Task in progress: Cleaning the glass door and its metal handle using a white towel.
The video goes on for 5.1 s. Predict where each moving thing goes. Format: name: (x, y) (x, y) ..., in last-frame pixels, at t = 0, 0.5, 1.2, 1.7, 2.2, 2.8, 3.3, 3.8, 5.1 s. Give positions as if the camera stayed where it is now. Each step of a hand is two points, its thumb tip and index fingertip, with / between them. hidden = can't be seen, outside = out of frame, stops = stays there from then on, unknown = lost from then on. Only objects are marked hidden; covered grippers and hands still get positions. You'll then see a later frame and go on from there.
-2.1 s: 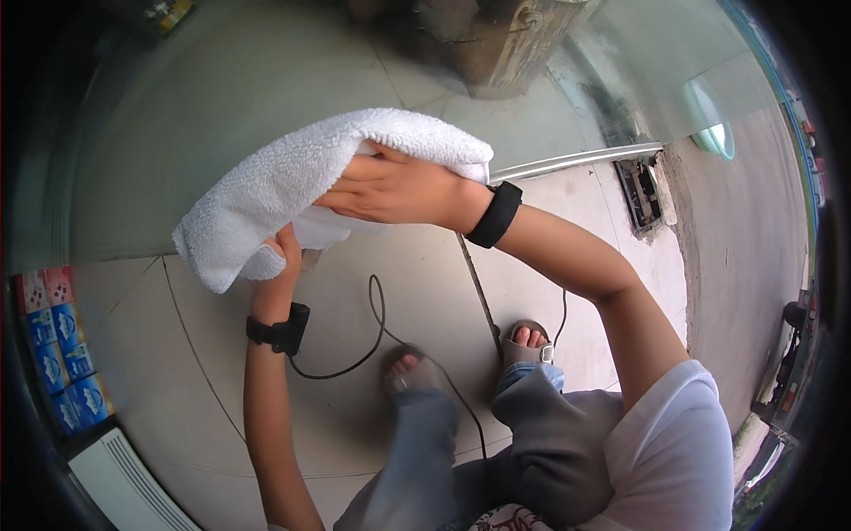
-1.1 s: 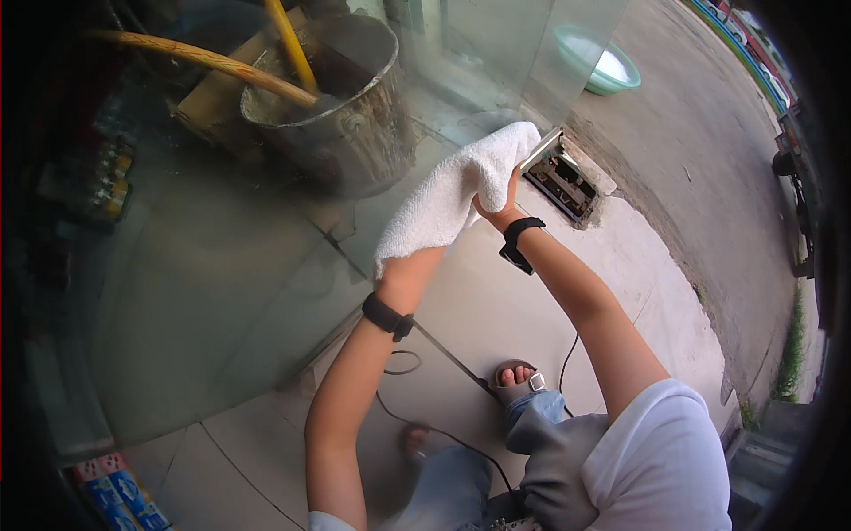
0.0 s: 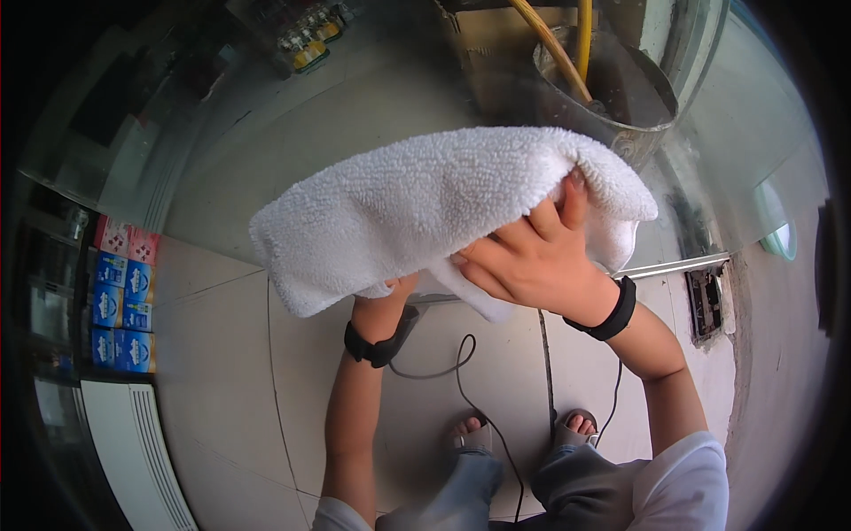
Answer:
white towel: (439, 206) (344, 181) (437, 282) (432, 189) (650, 185) (666, 246) (577, 139) (375, 228) (427, 192)
left hand: (423, 234)/(391, 191) (349, 213)/(324, 187) (427, 291)/(417, 273) (376, 241)/(342, 216) (665, 247)/(682, 219) (662, 264)/(666, 240) (563, 201)/(524, 149) (373, 222)/(353, 196) (447, 209)/(383, 159)
right hand: (480, 243)/(442, 221) (399, 258)/(352, 229) (475, 287)/(443, 279) (462, 249)/(431, 220) (682, 212)/(696, 184) (688, 246)/(701, 216) (593, 252)/(593, 210) (464, 290)/(435, 251) (518, 249)/(524, 208)

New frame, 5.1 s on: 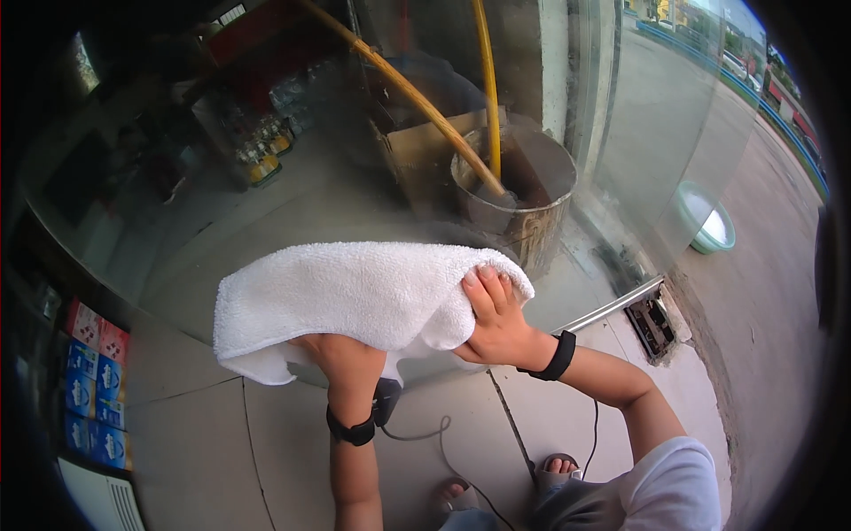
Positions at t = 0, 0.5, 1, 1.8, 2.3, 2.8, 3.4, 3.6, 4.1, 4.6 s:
white towel: (372, 299) (414, 250) (513, 296) (500, 296) (517, 298) (522, 58) (404, 142) (404, 182) (431, 228) (614, 21)
left hand: (389, 310)/(338, 278) (410, 288)/(380, 259) (487, 330)/(485, 309) (482, 316)/(469, 290) (488, 337)/(490, 319) (482, 119)/(488, 9) (308, 228)/(297, 150) (312, 258)/(303, 192) (431, 235)/(427, 185) (615, 86)/(590, 35)
right hand: (447, 330)/(444, 298) (512, 239)/(568, 167) (552, 285)/(574, 237) (518, 298)/(516, 256) (533, 306)/(535, 254) (660, 80)/(649, 59) (577, 166)/(552, 81) (575, 201)/(552, 125) (537, 249)/(515, 175) (688, 35)/outside

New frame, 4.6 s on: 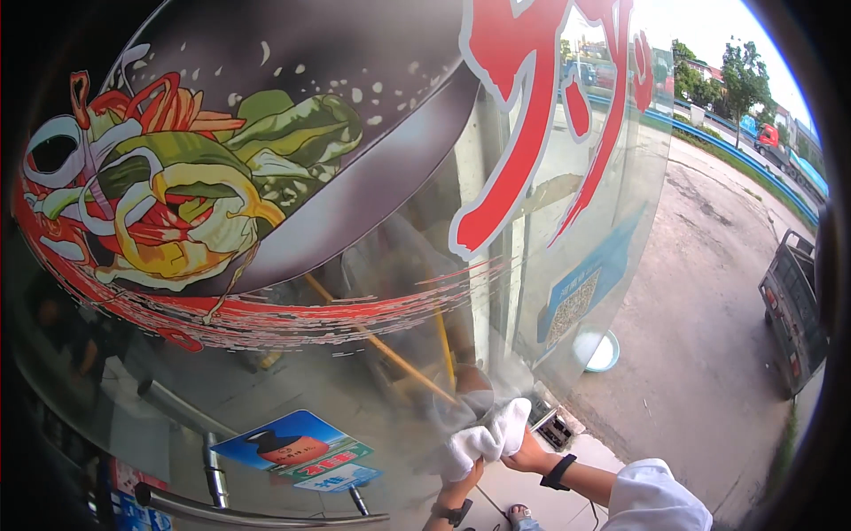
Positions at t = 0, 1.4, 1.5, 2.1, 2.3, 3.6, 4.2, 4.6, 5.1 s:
white towel: (487, 438) (485, 335) (492, 337) (483, 424) (441, 486) (333, 519) (330, 498) (358, 508) outside
left hand: (485, 450)/(481, 438) (476, 376)/(451, 367) (494, 368)/(471, 360) (462, 450)/(448, 440) (432, 514)/(412, 509) (345, 524)/(336, 507) outside/(297, 511) outside/(339, 512) outside
right hand: (500, 452)/(489, 431) (542, 312)/(533, 273) (550, 310)/(542, 273) (530, 417)/(514, 399) (477, 454)/(460, 428) (316, 521)/(325, 518) (300, 490)/(298, 460) (331, 513)/(341, 491) outside

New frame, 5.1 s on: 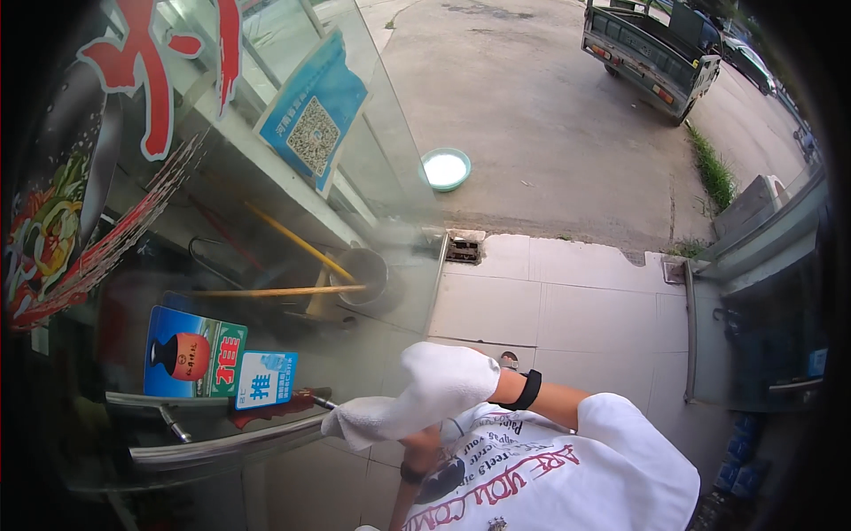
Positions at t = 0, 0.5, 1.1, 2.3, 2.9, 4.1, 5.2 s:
white towel: (425, 389) (554, 238) (556, 106) (495, 159) (414, 265) (277, 432) (233, 405)
left hand: (433, 404)/(393, 394) (532, 251)/(528, 229) (543, 115)/(529, 111) (499, 171)/(493, 177) (418, 307)/(388, 315) (293, 432)/(266, 450) (280, 427)/(253, 445)
right hand: (425, 395)/(414, 375) (539, 247)/(532, 216) (576, 110)/(571, 98) (497, 139)/(490, 141) (398, 207)/(374, 208) (282, 441)/(258, 410) (221, 474)/(176, 452)

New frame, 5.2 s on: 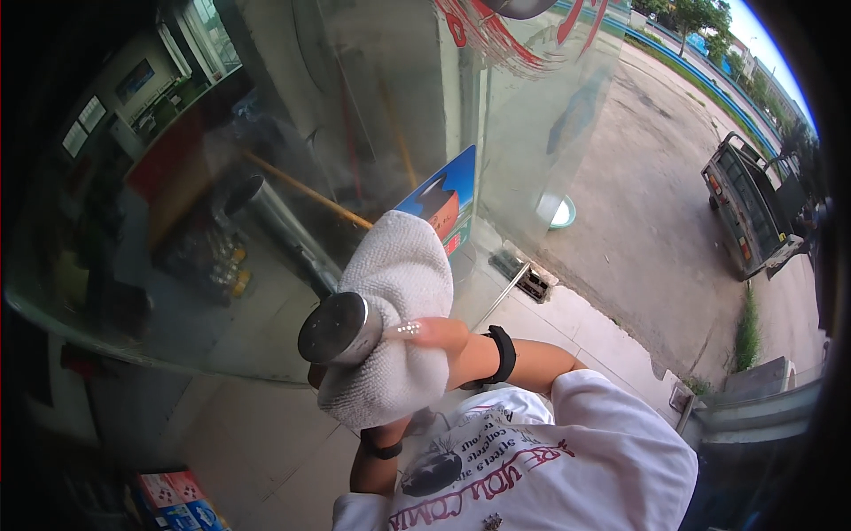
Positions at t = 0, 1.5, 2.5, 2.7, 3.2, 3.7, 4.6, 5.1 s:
white towel: (396, 316) (456, 401) (439, 440) (444, 416) (459, 370) (366, 287) (434, 365) (432, 346)
left hand: (385, 361)/(344, 369) (430, 414)/(415, 381) (429, 441)/(407, 431) (403, 431)/(404, 422) (360, 429)/(352, 412) (422, 376)/(259, 318) (447, 378)/(432, 355) (439, 370)/(424, 336)
right hand: (376, 402)/(371, 352) (483, 422)/(478, 424) (458, 429)/(457, 414) (481, 390)/(480, 380) (543, 332)/(538, 320) (393, 355)/(440, 244) (436, 373)/(427, 351) (422, 359)/(407, 328)

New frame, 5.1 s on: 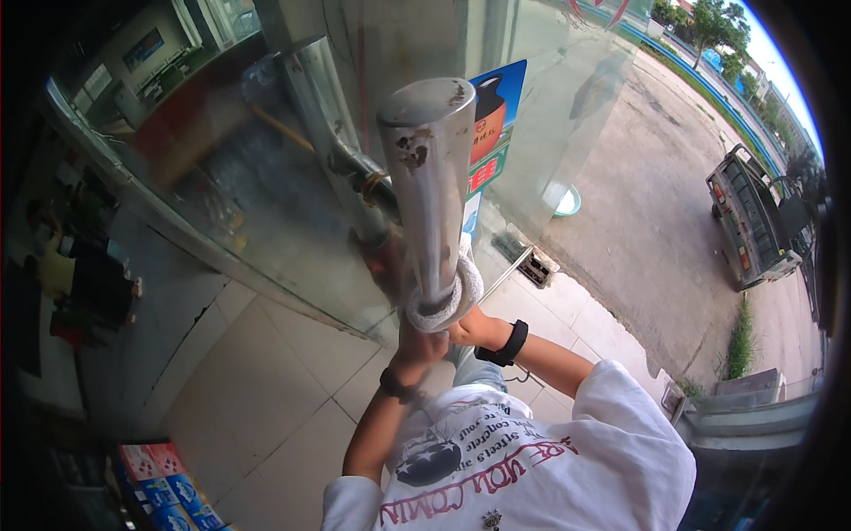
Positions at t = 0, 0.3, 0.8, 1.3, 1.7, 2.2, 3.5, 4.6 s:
white towel: (445, 303) (446, 267) (436, 308) (430, 318) (396, 277) (423, 305) (414, 331) (607, 271)
left hand: (450, 329)/(437, 291) (456, 307)/(414, 257) (445, 329)/(420, 302) (429, 334)/(414, 309) (423, 310)/(416, 292) (446, 329)/(431, 301) (416, 362)/(371, 345) (596, 271)/(598, 254)
right hand: (433, 316)/(420, 282) (428, 274)/(409, 242) (436, 314)/(428, 276) (442, 331)/(437, 294) (406, 297)/(400, 258) (448, 321)/(437, 294) (426, 326)/(422, 283) (611, 294)/(624, 277)

